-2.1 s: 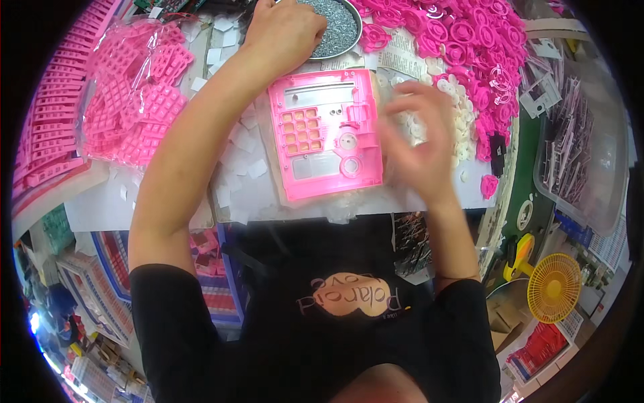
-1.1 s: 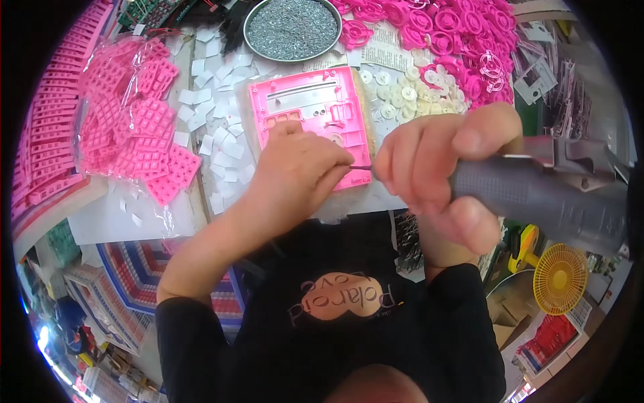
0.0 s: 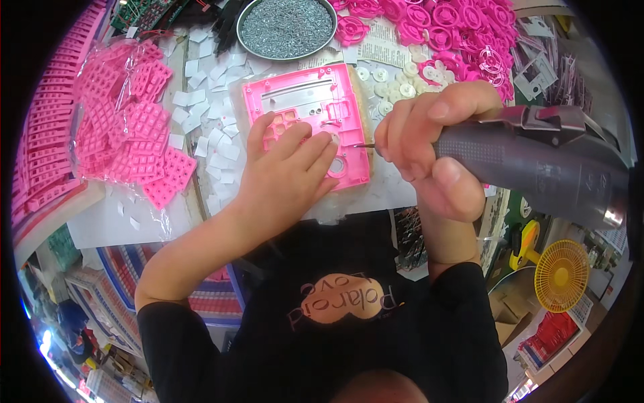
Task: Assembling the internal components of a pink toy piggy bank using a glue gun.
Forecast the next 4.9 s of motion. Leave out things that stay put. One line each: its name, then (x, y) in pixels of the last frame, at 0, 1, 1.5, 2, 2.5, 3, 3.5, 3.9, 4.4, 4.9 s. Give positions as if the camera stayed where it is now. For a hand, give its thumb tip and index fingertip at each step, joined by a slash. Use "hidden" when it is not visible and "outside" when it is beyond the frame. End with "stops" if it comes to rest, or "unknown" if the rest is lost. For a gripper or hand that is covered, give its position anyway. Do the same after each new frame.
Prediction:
gray electric screwdriver: (513, 166) (431, 156) (528, 42) outside stops
pink button keypad: hidden hidden hidden (235, 103) (294, 151) (279, 136) (277, 138) (275, 140) stops
brown and green circuit board with wires: hidden hidden hidden hidden hidden hidden outside hidden (172, 68) (195, 115)
left hand: (327, 181)/(333, 147) (317, 166)/(322, 153) (144, 82)/(136, 77) (186, 116)/(214, 113) (238, 172)/(247, 160) (192, 143)/(193, 129) outside unknown
right hand: (439, 166)/(439, 95) (328, 152)/(338, 138) (473, 34)/outside (312, 157)/(303, 129) (296, 157)/(289, 144) (297, 183)/(278, 125) (299, 207)/(279, 136) (300, 210)/(273, 143) (324, 86)/(310, 39) (258, 113)/(250, 104)

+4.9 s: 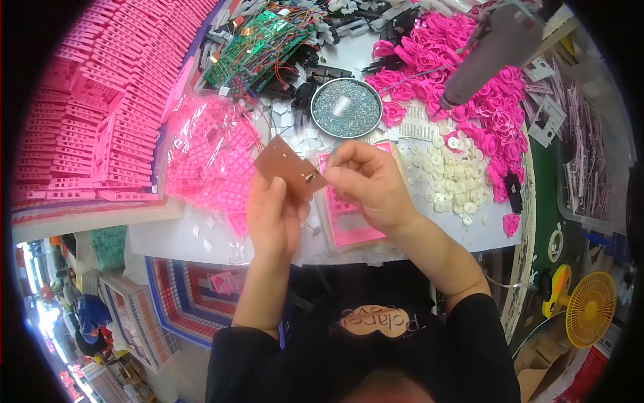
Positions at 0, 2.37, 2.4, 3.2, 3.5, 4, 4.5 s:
brown and green circuit board with wires: (290, 169) (357, 206) (356, 199) (344, 190) stops
left hand: (274, 175)/(282, 156) (350, 254)/(357, 230) (350, 255)/(356, 229) (353, 241)/(349, 208) (351, 241)/(348, 208) (338, 168)/(335, 155) (346, 94)/(336, 93)
right hand: (332, 174)/(327, 168) (368, 201)/(355, 183) (368, 194)/(356, 177) (367, 187)/(361, 148) (362, 223)/(353, 194) (367, 220)/(353, 192) (361, 223)/(351, 195)

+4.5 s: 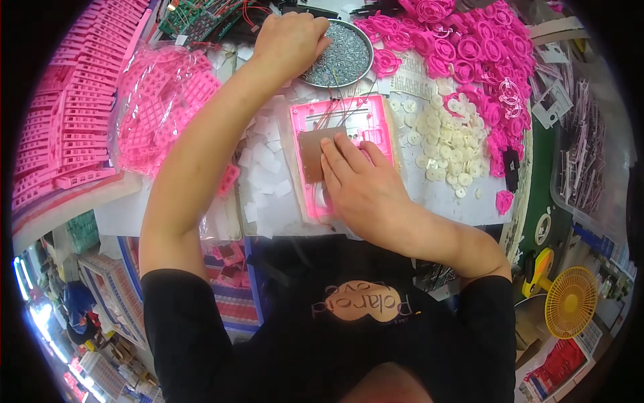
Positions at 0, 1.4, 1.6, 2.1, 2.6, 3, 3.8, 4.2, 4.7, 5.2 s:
gray electric screwdriver: hidden (459, 143) (447, 148) (435, 154) (447, 117) (417, 98) (508, 87) (501, 164) (461, 182) (425, 181)
left hand: (328, 38)/(316, 36) (332, 175)/(331, 169) (333, 175)/(330, 168) (334, 176)/(328, 163) (334, 181)/(336, 170) (330, 176)/(331, 174) (326, 39)/(314, 43) (335, 171)/(332, 166) (332, 187)/(323, 187) (305, 172)/(288, 183)
right hand: (341, 190)/(329, 156) (353, 165)/(347, 106) (340, 168)/(339, 118) (342, 172)/(346, 120) (351, 120)/(355, 96) (328, 121)/(333, 100) (419, 88)/(422, 52) (406, 166)/(411, 103) (348, 199)/(366, 146) (319, 181)/(329, 163)

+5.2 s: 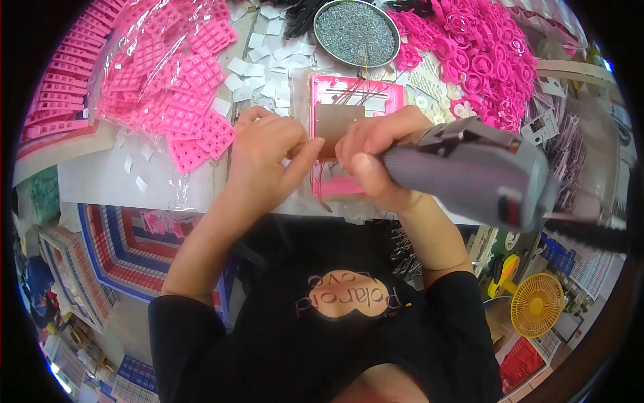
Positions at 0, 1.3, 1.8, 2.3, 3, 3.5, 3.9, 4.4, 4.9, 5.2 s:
gray electric screwdriver: (458, 173) (425, 89) (519, 58) (499, 48) stops
left hand: (316, 147)/(297, 155) (316, 200)/(303, 203) (322, 181)/(330, 171) (325, 163)/(323, 155) (320, 146)/(328, 126) (323, 155)/(321, 148) (338, 158)/(336, 150) (326, 152)/(329, 148) (331, 163)/(341, 152) (324, 165)/(332, 156)
right hand: (346, 156)/(365, 138) (314, 100)/(332, 82) (434, 58)/(431, 6) (359, 150)/(353, 128) (348, 148)/(348, 143) (350, 142)/(348, 138) (351, 160)/(349, 148) (341, 176)/(346, 167) (347, 179)/(348, 171) (346, 182)/(343, 173)

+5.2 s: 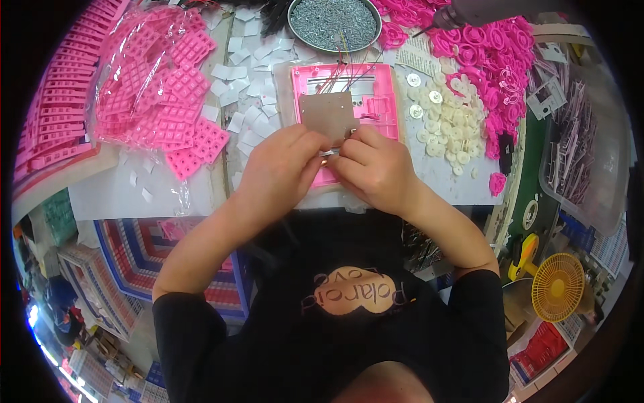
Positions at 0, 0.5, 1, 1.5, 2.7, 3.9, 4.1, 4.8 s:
left hand: (318, 157)/(322, 146) (301, 136)/(297, 118) (271, 155)/(266, 156) (310, 134)/(309, 127) (359, 184)/(364, 175) (337, 133)/(347, 121) (331, 65)/(329, 54) (334, 73)/(329, 62)
right hand: (342, 171)/(337, 162) (351, 179)/(339, 166) (336, 177)/(326, 155) (339, 185)/(330, 164) (384, 172)/(391, 168) (346, 79)/(362, 83) (344, 81)/(357, 83) (351, 78)/(353, 80)

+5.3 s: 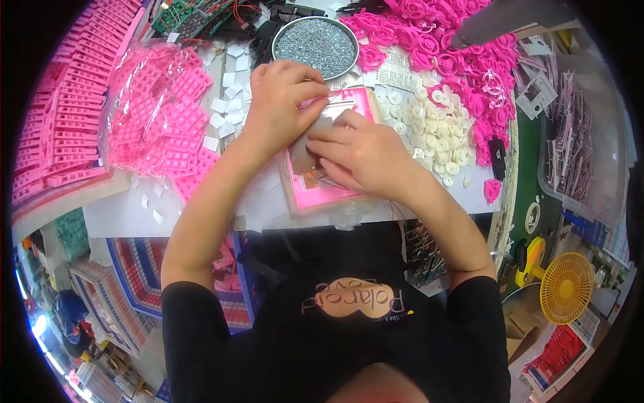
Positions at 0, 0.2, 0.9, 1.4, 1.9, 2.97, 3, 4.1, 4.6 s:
left hand: (320, 100)/(323, 92) (324, 109)/(328, 102) (323, 110)/(324, 104) (332, 119)/(330, 118) (333, 110)/(326, 105) (330, 108)/(328, 103) (330, 108)/(329, 102) (315, 122)/(312, 111) (313, 129)/(314, 124)
right hand: (334, 151)/(324, 138) (355, 117)/(344, 91) (348, 128)/(350, 124) (348, 150)/(354, 148) (357, 142)/(359, 134) (354, 142)/(348, 134) (354, 143)/(348, 135) (330, 118)/(336, 112) (331, 54)/(328, 39)

